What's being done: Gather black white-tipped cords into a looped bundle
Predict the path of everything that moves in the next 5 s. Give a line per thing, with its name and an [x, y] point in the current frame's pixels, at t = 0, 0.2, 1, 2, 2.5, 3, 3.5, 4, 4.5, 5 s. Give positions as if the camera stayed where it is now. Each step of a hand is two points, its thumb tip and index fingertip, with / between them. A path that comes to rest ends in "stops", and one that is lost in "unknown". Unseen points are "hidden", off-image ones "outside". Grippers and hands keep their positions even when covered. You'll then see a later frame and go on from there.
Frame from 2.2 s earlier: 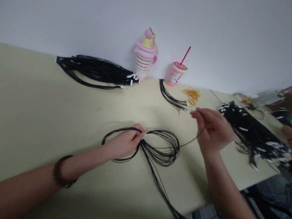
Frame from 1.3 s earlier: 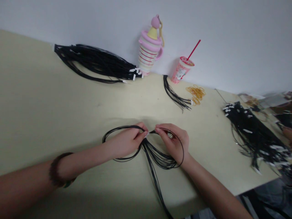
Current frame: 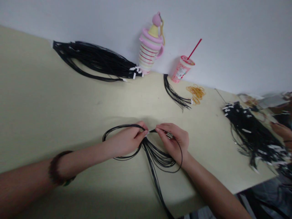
right hand: [159, 132]/[156, 129] [159, 136]/[155, 132] [153, 134]/[150, 133] [161, 161]/[162, 164] [155, 158]/[154, 158] [152, 154]/[153, 159] [230, 122]/[218, 123] [194, 123]/[195, 112] [180, 129]/[174, 126] [162, 131]/[158, 128]

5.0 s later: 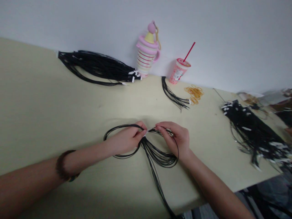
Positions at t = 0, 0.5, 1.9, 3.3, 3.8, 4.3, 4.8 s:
right hand: [159, 130]/[155, 127] [160, 131]/[156, 127] [153, 132]/[151, 131] [151, 132]/[151, 133] [165, 137]/[162, 136] [165, 142]/[163, 147] [158, 152]/[156, 139]

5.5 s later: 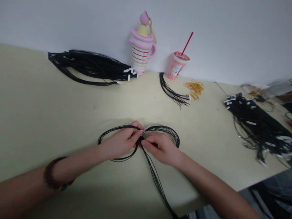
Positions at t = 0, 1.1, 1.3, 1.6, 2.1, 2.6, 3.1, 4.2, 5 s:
right hand: [142, 144]/[147, 152] [146, 147]/[146, 151] [147, 146]/[148, 148] [149, 145]/[148, 147] [154, 150]/[152, 148] [158, 150]/[163, 152] [174, 160]/[182, 165] [205, 124]/[197, 124] [212, 105]/[212, 100]

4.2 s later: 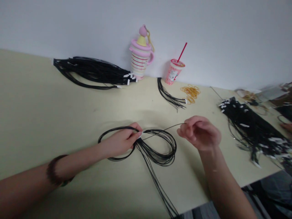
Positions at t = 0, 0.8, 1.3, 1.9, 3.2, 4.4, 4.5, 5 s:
right hand: [197, 124]/[189, 124] [204, 107]/[204, 103] [198, 107]/[197, 102] [149, 130]/[145, 128] [147, 135]/[141, 133] [155, 162]/[154, 162] [149, 162]/[156, 163] [153, 158]/[147, 148]

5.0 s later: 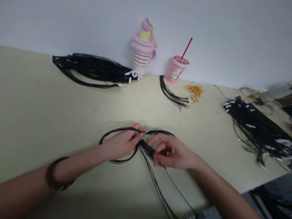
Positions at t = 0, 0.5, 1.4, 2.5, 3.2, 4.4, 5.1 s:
right hand: [157, 161]/[151, 149] [248, 116]/[233, 117] [179, 125]/[175, 121] [152, 136]/[147, 133] [152, 135]/[151, 134] [150, 135]/[149, 134] [147, 137]/[146, 140]

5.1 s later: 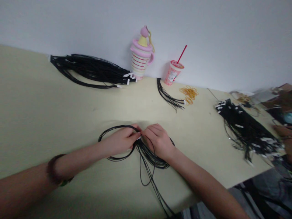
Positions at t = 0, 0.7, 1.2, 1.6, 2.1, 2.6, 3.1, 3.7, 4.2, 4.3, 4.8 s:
right hand: [145, 136]/[144, 138] [188, 169]/[174, 156] [150, 150]/[149, 152] [159, 148]/[162, 155] [149, 153]/[144, 155] [141, 152]/[147, 159] [143, 148]/[148, 155] [144, 151]/[144, 157] [142, 151]/[145, 159] [141, 152]/[144, 159] [144, 150]/[146, 156]

